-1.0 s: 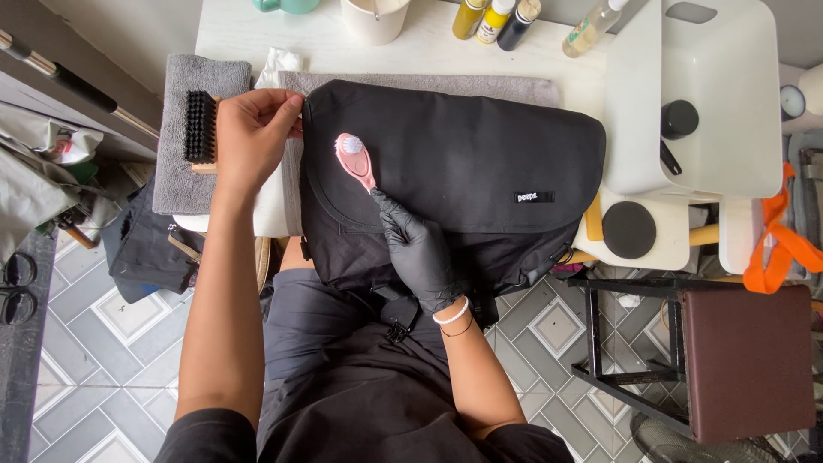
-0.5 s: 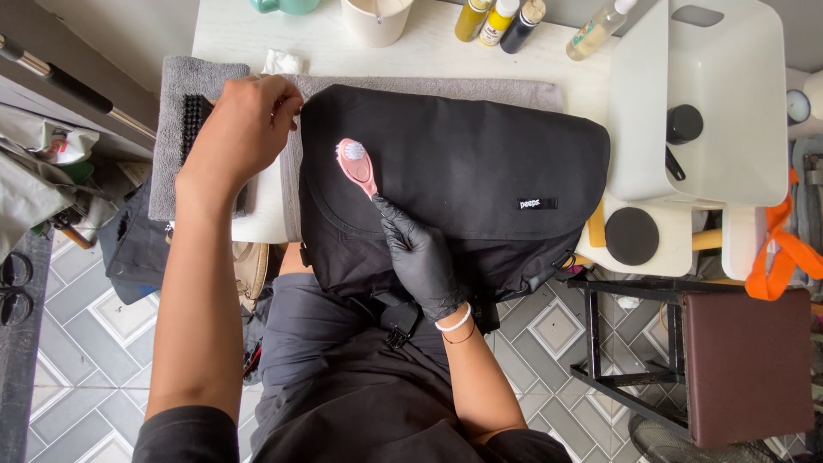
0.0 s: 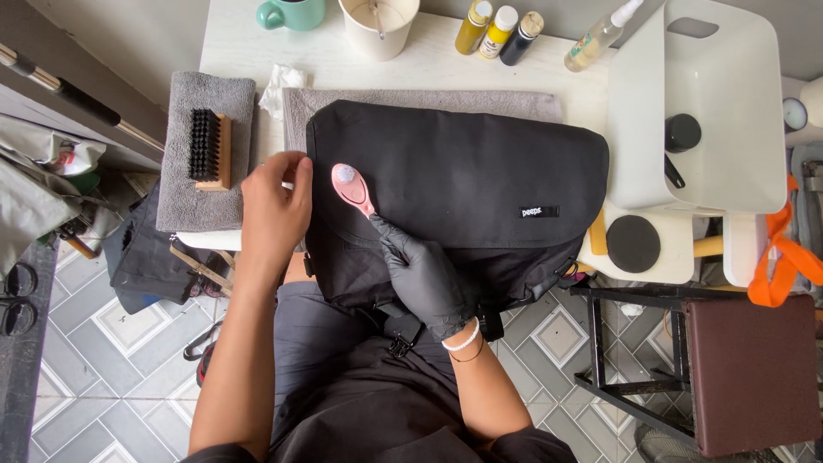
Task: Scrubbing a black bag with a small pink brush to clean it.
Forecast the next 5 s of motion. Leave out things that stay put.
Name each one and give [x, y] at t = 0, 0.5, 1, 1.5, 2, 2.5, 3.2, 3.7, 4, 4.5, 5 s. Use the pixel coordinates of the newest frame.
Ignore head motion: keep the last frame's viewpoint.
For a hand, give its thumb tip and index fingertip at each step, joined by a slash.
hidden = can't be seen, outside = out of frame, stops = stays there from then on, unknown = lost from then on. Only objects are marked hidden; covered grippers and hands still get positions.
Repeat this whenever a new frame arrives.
small pink brush: [354, 190] [347, 172] [340, 151] [371, 246] [340, 131] [381, 234] [385, 212] [372, 147] [384, 156] [424, 186] [430, 197]
left hand: [302, 159]/[306, 161] [299, 170]/[307, 168] [301, 174]/[303, 161] [308, 179]/[306, 157] [313, 178]/[311, 155] [319, 179]/[314, 152] [318, 181]/[316, 150] [337, 180]/[319, 148] stops
right hand: [383, 242]/[370, 218] [380, 233]/[365, 203] [376, 213]/[358, 176] [399, 299]/[389, 271] [366, 194]/[353, 156] [413, 294]/[400, 265] [411, 280]/[400, 239] [393, 207]/[385, 169] [407, 224]/[397, 188] [434, 255]/[434, 216] [444, 267]/[438, 231]

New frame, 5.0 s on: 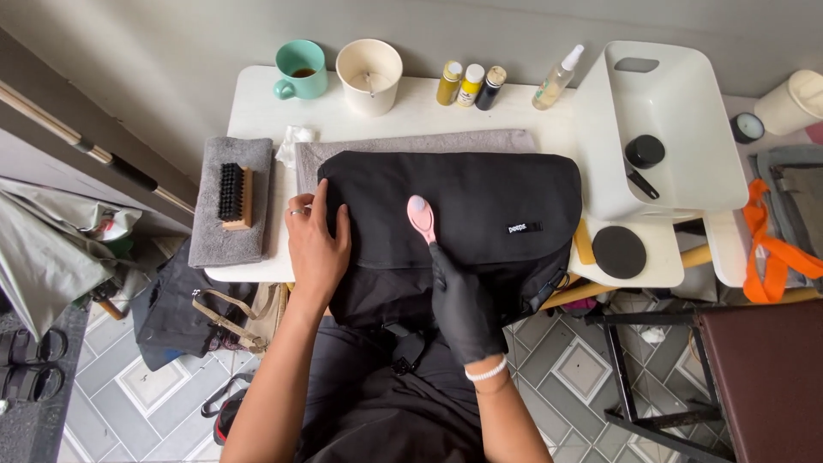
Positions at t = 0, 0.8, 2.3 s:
small pink brush: [422, 219] [421, 177] [446, 193]
left hand: [342, 210]/[324, 183] [371, 217]/[324, 183] [362, 216]/[318, 180]
right hand: [440, 280]/[433, 249] [433, 230]/[427, 201] [460, 242]/[453, 217]

